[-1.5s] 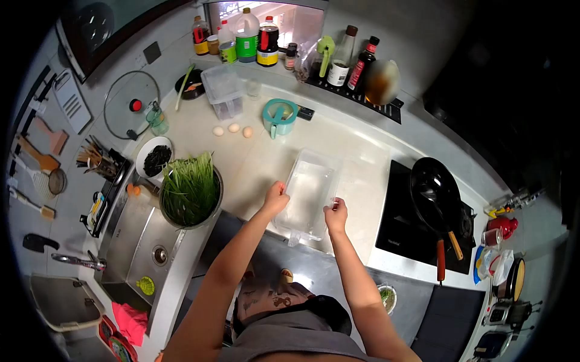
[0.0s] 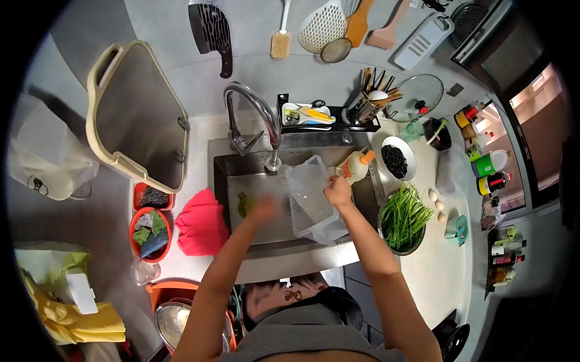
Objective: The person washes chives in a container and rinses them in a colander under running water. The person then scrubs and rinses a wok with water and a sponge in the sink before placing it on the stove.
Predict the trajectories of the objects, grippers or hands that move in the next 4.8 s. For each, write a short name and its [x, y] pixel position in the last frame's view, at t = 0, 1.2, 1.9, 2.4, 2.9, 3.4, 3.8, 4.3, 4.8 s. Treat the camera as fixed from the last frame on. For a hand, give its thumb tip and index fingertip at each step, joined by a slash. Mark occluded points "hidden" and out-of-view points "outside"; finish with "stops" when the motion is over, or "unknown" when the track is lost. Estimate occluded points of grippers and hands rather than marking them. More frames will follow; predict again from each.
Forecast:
clear plastic container: [313, 199] [312, 194] [287, 197] [312, 196] [296, 198] [319, 196] [324, 187] [328, 189] [312, 202]
left hand: [274, 203]/[273, 199] [241, 164]/[241, 150] [288, 177]/[291, 163] [288, 173]/[289, 161] [286, 175]/[288, 165] [256, 150]/[255, 144] [257, 133]/[255, 133] [274, 195]/[275, 190] [278, 193]/[280, 188]
right hand: [328, 189]/[330, 180] [304, 189]/[304, 184] [304, 200]/[307, 199] [322, 213]/[322, 211] [314, 202]/[322, 195] [328, 209]/[323, 209] [325, 211]/[311, 213] [325, 212]/[313, 212] [337, 214]/[334, 212]

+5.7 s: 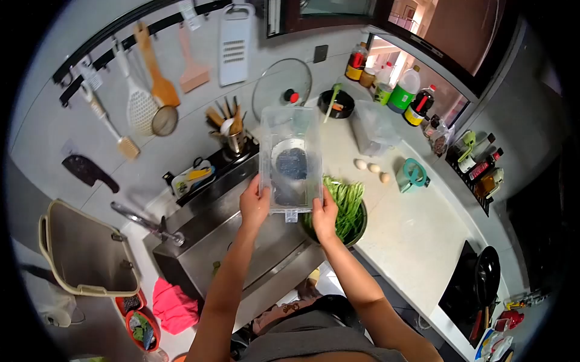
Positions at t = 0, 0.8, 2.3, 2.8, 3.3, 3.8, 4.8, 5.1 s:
clear plastic container: [291, 161] [344, 133] [337, 130] stops
left hand: [267, 187]/[263, 174] [327, 154]/[325, 149] [216, 317]/[212, 311] outside outside outside outside outside
right hand: [317, 199]/[320, 185] [357, 145]/[357, 144] [215, 303]/[210, 303] outside outside outside outside outside

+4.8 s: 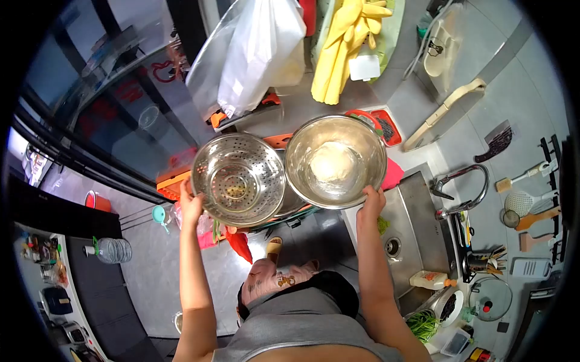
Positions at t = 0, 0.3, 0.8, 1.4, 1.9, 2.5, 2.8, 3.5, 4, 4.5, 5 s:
bunch of green chives: [420, 325] [420, 325] [420, 325] [420, 325] [420, 325] [420, 325] [420, 325] [420, 325] [420, 325] [418, 334] [414, 342]
perforated steel colander: [238, 179] [212, 192] [259, 177] [393, 222] [405, 245] [405, 260] [405, 241] [398, 257] [407, 245] stops
steel bowl with dough: [335, 162] [303, 160] [304, 170] [306, 180] stops
left hand: [202, 194]/[191, 177] [174, 221]/[172, 203] [213, 202]/[212, 182] [385, 214]/[390, 206] [441, 197]/[451, 193] [446, 229]/[452, 227] [444, 226]/[450, 222] [447, 226]/[452, 220] [429, 228]/[432, 219] [430, 324]/[438, 315] [414, 346]/[424, 338]
right hand: [366, 188]/[370, 181] [335, 176]/[335, 171] [318, 181]/[319, 188] [420, 256]/[409, 259] [412, 272]/[411, 272] [407, 257]/[407, 258] [413, 265]/[425, 268] [402, 273]/[409, 280] [413, 273]/[417, 276] [410, 347]/[403, 352] [420, 346]/[417, 344]

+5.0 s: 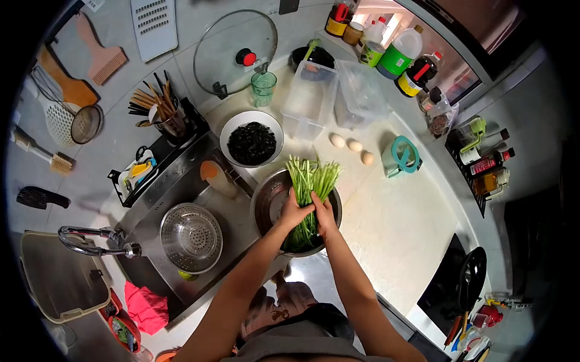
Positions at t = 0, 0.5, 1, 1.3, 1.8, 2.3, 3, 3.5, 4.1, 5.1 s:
bunch of green chives: [309, 197] [206, 216] [191, 237] [190, 242] [175, 261] [168, 256] [173, 254] [179, 241] stops
perforated steel colander: [191, 238] [191, 238] [191, 238] [184, 241] [163, 260] [159, 258] [166, 254] [176, 242] stops
left hand: [315, 203]/[301, 182] [214, 236]/[198, 218] [188, 255]/[174, 253] [172, 267]/[166, 261] [174, 262]/[165, 249] [179, 263]/[174, 248] [126, 260]/[117, 255] [137, 257]/[134, 251] stops
right hand: [315, 193]/[313, 188] [200, 233]/[201, 219] [210, 233]/[220, 220] [215, 241]/[217, 236] [191, 268]/[192, 265] [187, 273]/[188, 271] [190, 268]/[193, 265] [195, 260]/[198, 256] [200, 259]/[201, 261] [198, 263]/[200, 265]

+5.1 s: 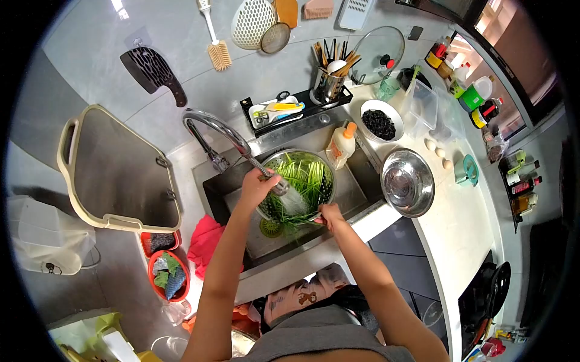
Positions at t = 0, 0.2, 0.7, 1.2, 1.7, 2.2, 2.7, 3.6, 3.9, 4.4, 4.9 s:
bunch of green chives: [297, 186] [288, 196] [292, 196] [292, 194] [292, 190] [308, 184] [332, 176] [321, 172] [317, 171] [321, 175] [328, 188]
perforated steel colander: [295, 186] [285, 192] [289, 191] [289, 189] [290, 187] [308, 182] [339, 171] [329, 166] [325, 166] [321, 171] [326, 184]
left hand: [277, 177]/[272, 173] [276, 166]/[270, 161] [278, 169]/[272, 166] [278, 173]/[273, 169] [240, 164]/[240, 158] [228, 157]/[224, 152] [256, 208]/[254, 204] [286, 190]/[280, 172] [283, 188]/[277, 167] [280, 199]/[278, 194] [290, 210]/[289, 213]
right hand: [319, 207]/[317, 210] [314, 209]/[312, 210] [320, 208]/[320, 208] [321, 208]/[320, 206] [324, 206]/[323, 204] [342, 203]/[340, 196] [358, 209]/[358, 207] [348, 206]/[348, 203] [346, 203]/[345, 204] [358, 197]/[355, 196] [364, 194]/[366, 197]

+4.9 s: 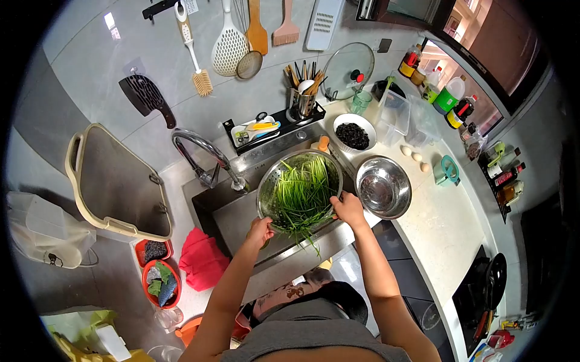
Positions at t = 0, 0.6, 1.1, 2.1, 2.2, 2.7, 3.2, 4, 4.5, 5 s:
bunch of green chives: [302, 195] [298, 194] [302, 195] [381, 189] [380, 190] [330, 196] [279, 236] [207, 292] stops
perforated steel colander: [300, 192] [298, 190] [304, 190] [383, 185] [381, 187] [328, 193] [278, 234] [205, 291] stops
steel basin: [382, 187] [382, 187] [382, 187] [384, 187] [382, 189] [329, 194] [280, 237] [208, 294] stops
left hand: [270, 219]/[269, 222] [267, 215]/[266, 216] [271, 212]/[269, 209] [361, 189]/[354, 187] [357, 195]/[350, 193] [299, 214]/[294, 213] [260, 271]/[256, 267] [196, 329]/[189, 323] [197, 335]/[181, 334] [267, 317]/[268, 314]
right hand: [334, 198]/[337, 201] [334, 208]/[334, 210] [338, 211]/[337, 208] [406, 207]/[405, 205] [405, 210]/[402, 208] [365, 210]/[362, 208] [320, 234]/[322, 230] [241, 299]/[243, 298] [243, 286]/[245, 277] [293, 263]/[288, 271]

